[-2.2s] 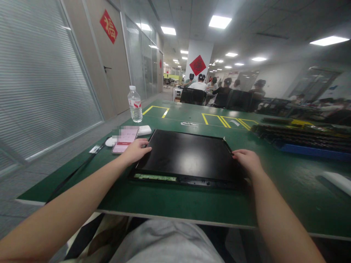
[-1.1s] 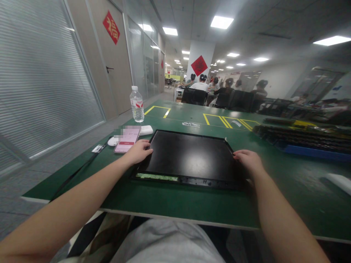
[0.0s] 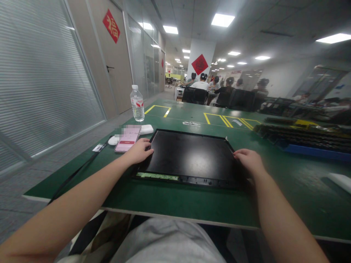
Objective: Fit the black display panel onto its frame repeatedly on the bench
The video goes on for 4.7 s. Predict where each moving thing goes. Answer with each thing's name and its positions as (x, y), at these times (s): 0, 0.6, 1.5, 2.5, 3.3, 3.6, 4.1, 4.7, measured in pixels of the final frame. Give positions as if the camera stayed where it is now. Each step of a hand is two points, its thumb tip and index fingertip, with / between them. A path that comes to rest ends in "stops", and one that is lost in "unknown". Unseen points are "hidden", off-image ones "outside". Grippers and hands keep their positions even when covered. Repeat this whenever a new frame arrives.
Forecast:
left hand: (154, 150)/(153, 148) (157, 153)/(156, 145) (150, 172)/(163, 155) (153, 167)/(163, 154) (147, 151)/(158, 146) (147, 151)/(159, 145) (145, 151)/(155, 148) (146, 152)/(155, 141)
right hand: (237, 156)/(234, 155) (237, 156)/(234, 155) (230, 158)/(226, 154) (231, 158)/(226, 155) (235, 159)/(231, 156) stops

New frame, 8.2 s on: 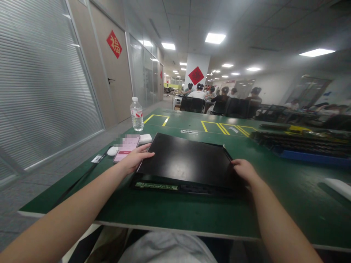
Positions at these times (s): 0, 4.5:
black display panel: (189, 160) (254, 154)
left hand: (156, 155)/(155, 144) (133, 149)/(131, 141)
right hand: (236, 169)/(229, 164) (260, 161)/(266, 162)

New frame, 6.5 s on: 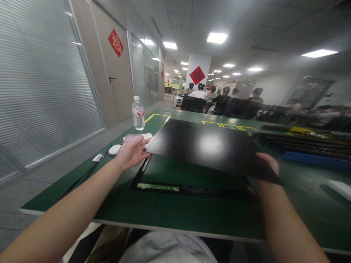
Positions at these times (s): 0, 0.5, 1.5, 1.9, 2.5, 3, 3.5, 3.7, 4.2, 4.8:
black display panel: (205, 145) (190, 148) (187, 153) (188, 154) (188, 155) (189, 155) (189, 157) stops
left hand: (146, 138)/(154, 139) (147, 143)/(150, 138) (150, 148)/(154, 140) (152, 149)/(154, 143) (155, 152)/(158, 144) (155, 152)/(158, 145) (156, 151)/(156, 148) (156, 152)/(155, 149) (157, 155)/(156, 149) (158, 156)/(156, 150)
right hand: (255, 156)/(253, 152) (237, 158)/(231, 156) (237, 159)/(235, 156) (236, 160)/(236, 158) (238, 159)/(238, 159) (238, 161)/(237, 160) (238, 162)/(236, 161) stops

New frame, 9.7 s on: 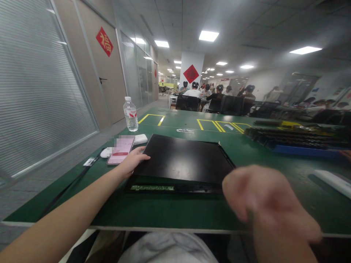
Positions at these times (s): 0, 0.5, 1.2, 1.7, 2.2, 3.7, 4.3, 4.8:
left hand: (151, 158)/(151, 148) (151, 156)/(151, 148) (150, 156)/(151, 149) (151, 156)/(151, 148) (150, 156)/(151, 148) (151, 155)/(151, 147) (152, 160)/(152, 153) (152, 162)/(150, 159)
right hand: (247, 186)/(229, 176) (231, 160)/(227, 158) (232, 165)/(226, 160) stops

